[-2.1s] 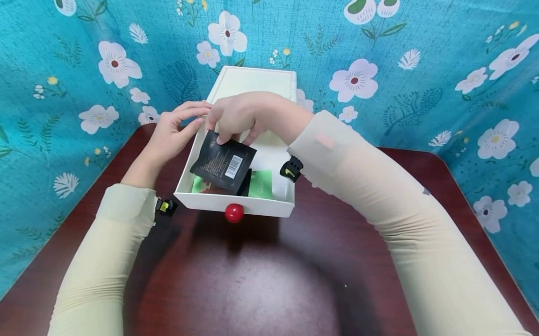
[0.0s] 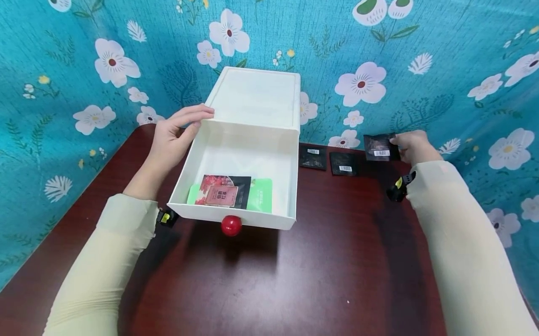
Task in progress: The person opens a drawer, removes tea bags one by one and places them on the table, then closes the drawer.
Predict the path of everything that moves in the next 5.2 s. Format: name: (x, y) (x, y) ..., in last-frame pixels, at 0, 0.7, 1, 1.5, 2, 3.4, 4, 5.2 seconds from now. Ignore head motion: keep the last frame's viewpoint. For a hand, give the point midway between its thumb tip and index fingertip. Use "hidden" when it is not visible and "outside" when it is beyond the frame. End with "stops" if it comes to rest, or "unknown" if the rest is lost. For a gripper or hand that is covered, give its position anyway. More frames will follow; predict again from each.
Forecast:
black tea sachet with barcode: (381, 147) (376, 163) (374, 165) stops
red and black tea sachet: (223, 191) (223, 191) (223, 191) (223, 191) (223, 191) (223, 191) (223, 191) (221, 176)
right hand: (398, 138) (396, 153) (397, 155) (402, 138) (349, 89) (219, 157) (222, 172) (222, 162)

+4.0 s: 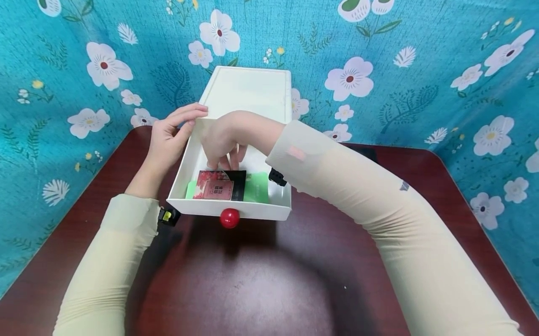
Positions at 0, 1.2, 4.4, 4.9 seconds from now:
red and black tea sachet: (220, 186) (216, 172) (395, 159) (392, 161)
right hand: (217, 168) (216, 158) (421, 156) (425, 152)

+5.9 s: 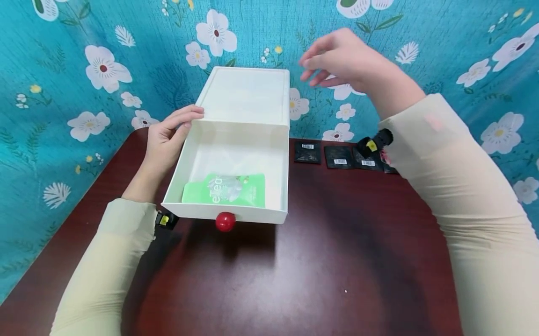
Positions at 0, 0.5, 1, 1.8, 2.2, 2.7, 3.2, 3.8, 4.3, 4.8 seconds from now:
green bottle-shaped tea pouch: (226, 190) (226, 190) (226, 190) (226, 190) (225, 189) (222, 181) (243, 124) (332, 127) (315, 169) (304, 184)
right hand: (305, 61) (217, 104) (212, 162) (226, 178) (227, 182) (228, 164) (261, 112) (348, 129) (331, 166) (319, 179)

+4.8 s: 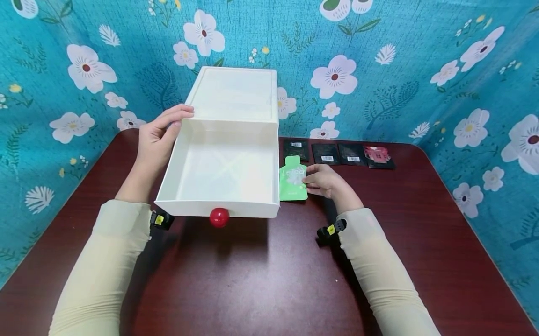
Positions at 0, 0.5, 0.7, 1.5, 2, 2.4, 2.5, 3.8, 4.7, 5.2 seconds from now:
white drawer with red knob: (222, 169) (222, 169) (222, 169) (222, 169) (223, 168) (224, 163) (225, 160) (230, 134) stops
white drawer with red knob: hidden hidden hidden hidden hidden hidden hidden (222, 158) (224, 164) (228, 178)
right hand: (308, 175) (307, 175) (308, 173) (262, 172) (217, 223) (222, 204) (222, 197) (233, 156) (232, 167) (227, 198)

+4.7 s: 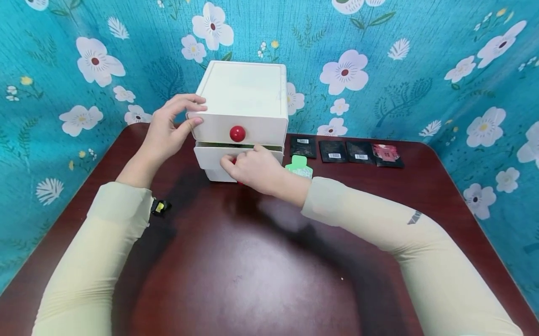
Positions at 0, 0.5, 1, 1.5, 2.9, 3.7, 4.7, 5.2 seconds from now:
white drawer with red knob: (232, 161) (236, 174) (234, 185) stops
green bottle-shaped tea pouch: hidden (245, 190) (245, 190) (245, 190) (237, 199) (248, 201) (244, 192) (261, 165)
teal and black floral tea sachet: hidden (224, 175) (224, 175) (224, 175) (214, 188) (220, 202) stops
right hand: (239, 163) (235, 195) (231, 226) (234, 230) (249, 193) (253, 188) (251, 178) (280, 154)

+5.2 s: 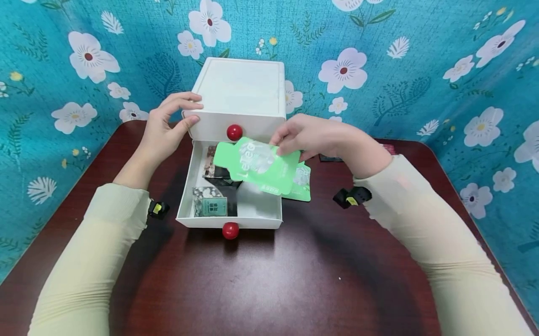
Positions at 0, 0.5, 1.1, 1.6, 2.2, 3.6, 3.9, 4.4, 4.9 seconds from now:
green bottle-shaped tea pouch: (259, 164) (317, 145) (339, 169) (329, 180) (328, 183) (334, 175) stops
right hand: (278, 153) (337, 148) (355, 171) (345, 181) (349, 184) (259, 141) (230, 158) (211, 177) (213, 184)

